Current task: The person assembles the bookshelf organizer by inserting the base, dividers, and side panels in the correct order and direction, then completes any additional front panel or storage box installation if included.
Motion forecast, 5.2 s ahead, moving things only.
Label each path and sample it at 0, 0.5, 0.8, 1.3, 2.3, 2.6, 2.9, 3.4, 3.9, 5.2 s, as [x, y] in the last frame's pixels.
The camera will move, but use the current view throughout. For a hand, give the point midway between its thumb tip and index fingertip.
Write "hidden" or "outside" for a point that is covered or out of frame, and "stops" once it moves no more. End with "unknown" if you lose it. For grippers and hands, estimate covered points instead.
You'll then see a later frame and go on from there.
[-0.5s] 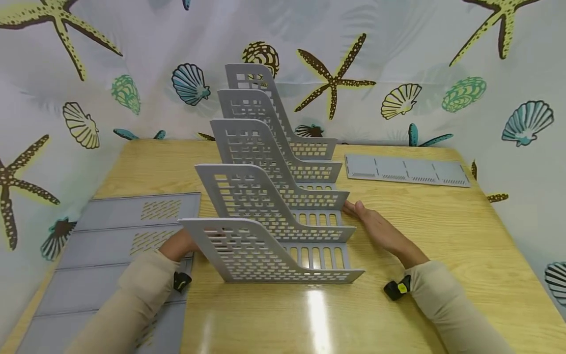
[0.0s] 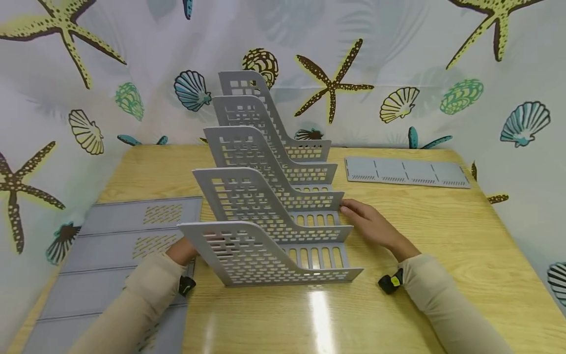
gray slotted base panel: [300, 218] [302, 221] [318, 223] [369, 220] [408, 198] [399, 206] stops
large gray grooved back panel: [122, 266] [122, 266] [122, 266] [122, 266] [122, 266] [141, 259] [156, 253] [178, 242] [185, 239] [185, 240]
gray L-shaped perforated divider: [264, 102] [264, 102] [271, 108] [312, 134] [325, 149] [310, 160] stops
gray L-shaped perforated divider: [264, 132] [264, 132] [269, 141] [314, 166] [332, 178] [327, 185] stops
gray L-shaped perforated divider: [260, 171] [260, 171] [260, 177] [309, 200] [344, 208] [341, 214] stops
gray L-shaped perforated divider: [252, 214] [252, 214] [251, 220] [306, 244] [354, 247] stops
gray L-shaped perforated divider: [251, 261] [251, 261] [247, 270] [306, 296] [372, 299] [371, 304] stops
right hand: [339, 204] [341, 208] [356, 204] [396, 181] [374, 158] [322, 138] [280, 142] [277, 166] [279, 167] [260, 175]

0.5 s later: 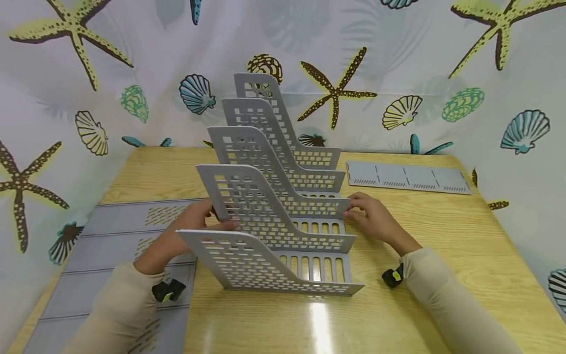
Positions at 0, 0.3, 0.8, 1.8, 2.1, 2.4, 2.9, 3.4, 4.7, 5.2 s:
gray slotted base panel: [303, 225] [320, 228] [371, 225] [410, 204] [401, 212] stops
large gray grooved back panel: [119, 264] [119, 264] [119, 264] [119, 264] [140, 259] [157, 255] [179, 243] [186, 241] stops
gray L-shaped perforated divider: [275, 106] [275, 112] [315, 139] [328, 153] [312, 164] stops
gray L-shaped perforated divider: [270, 135] [273, 145] [317, 170] [334, 183] [329, 190] stops
gray L-shaped perforated divider: [264, 172] [263, 181] [311, 204] [346, 213] [342, 219] stops
gray L-shaped perforated divider: [255, 216] [254, 223] [308, 248] [356, 253] stops
gray L-shaped perforated divider: [252, 266] [249, 274] [306, 301] [372, 305] [372, 310] stops
left hand: [237, 219] [214, 200] [214, 235] [239, 252] unknown
right hand: [343, 213] [358, 209] [398, 188] [377, 165] [325, 143] [284, 146] [279, 170] [281, 171] [262, 179] [266, 198]

